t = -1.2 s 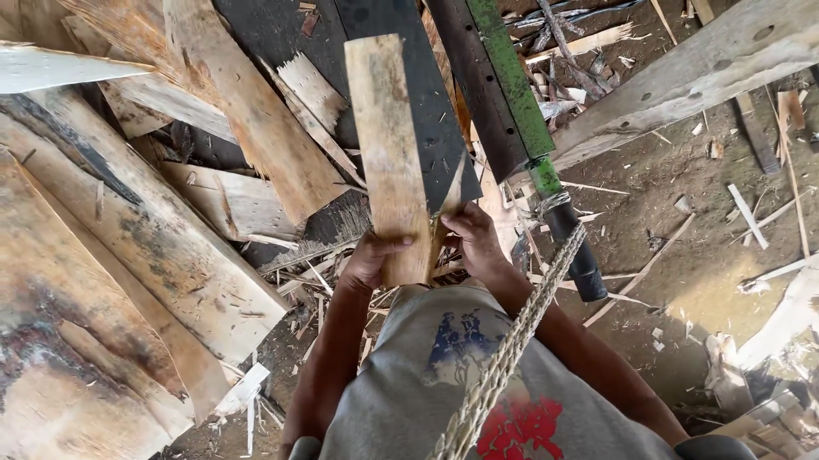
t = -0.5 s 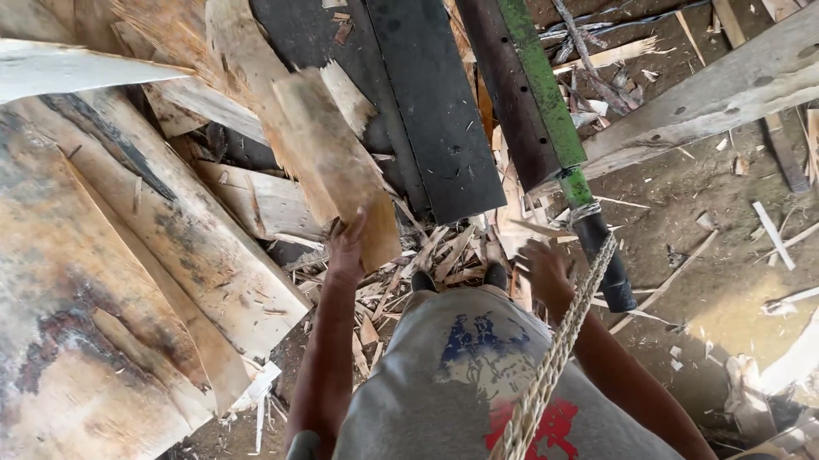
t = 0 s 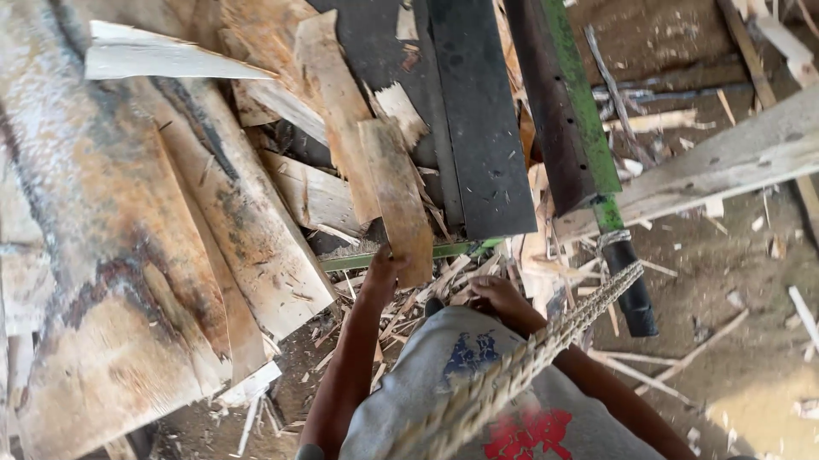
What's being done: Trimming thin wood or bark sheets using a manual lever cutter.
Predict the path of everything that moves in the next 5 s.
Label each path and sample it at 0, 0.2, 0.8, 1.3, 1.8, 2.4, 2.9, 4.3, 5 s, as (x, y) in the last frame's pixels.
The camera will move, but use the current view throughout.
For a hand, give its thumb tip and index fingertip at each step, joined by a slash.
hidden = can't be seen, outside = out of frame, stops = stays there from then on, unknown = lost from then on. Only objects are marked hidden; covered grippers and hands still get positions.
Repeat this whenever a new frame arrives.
pale rectangular wood strip: (395, 202) (394, 217) (231, 221) hidden hidden hidden hidden hidden hidden
mottled brown bark strip: (335, 109) (335, 109) (335, 109) (335, 109) (335, 109) (415, 136) (466, 209) (430, 173) (448, 158)
green cutter lever with blade: (572, 121) (572, 121) (572, 121) (572, 121) (572, 121) (572, 121) (572, 121) (570, 105) (541, 109)
left hand: (407, 258)/(404, 243) (401, 277)/(398, 261) (269, 270)/(274, 260) (172, 244)/(161, 228) (319, 288)/(327, 277) (393, 241)/(398, 225) (439, 269)/(435, 268) (353, 177)/(358, 168) (369, 152)/(373, 142)
right hand: (475, 286)/(468, 281) (470, 303)/(466, 296) (401, 282)/(397, 276) (408, 267)/(411, 253) (403, 216)/(415, 182) (477, 224)/(472, 211) (508, 289)/(500, 265) (604, 305)/(604, 268) (569, 290)/(576, 270)

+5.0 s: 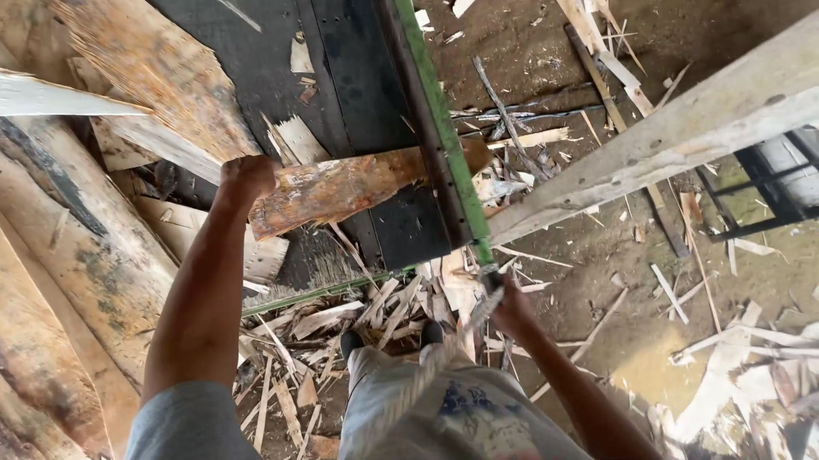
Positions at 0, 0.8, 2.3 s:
mottled brown bark strip: (358, 183) (398, 166) (403, 151)
green cutter lever with blade: (438, 134) (444, 118) (445, 143)
left hand: (273, 185)/(276, 174) (393, 211)/(385, 215) (407, 190)/(393, 201)
right hand: (489, 297)/(492, 276) (509, 313)/(511, 286) (499, 297)/(508, 275)

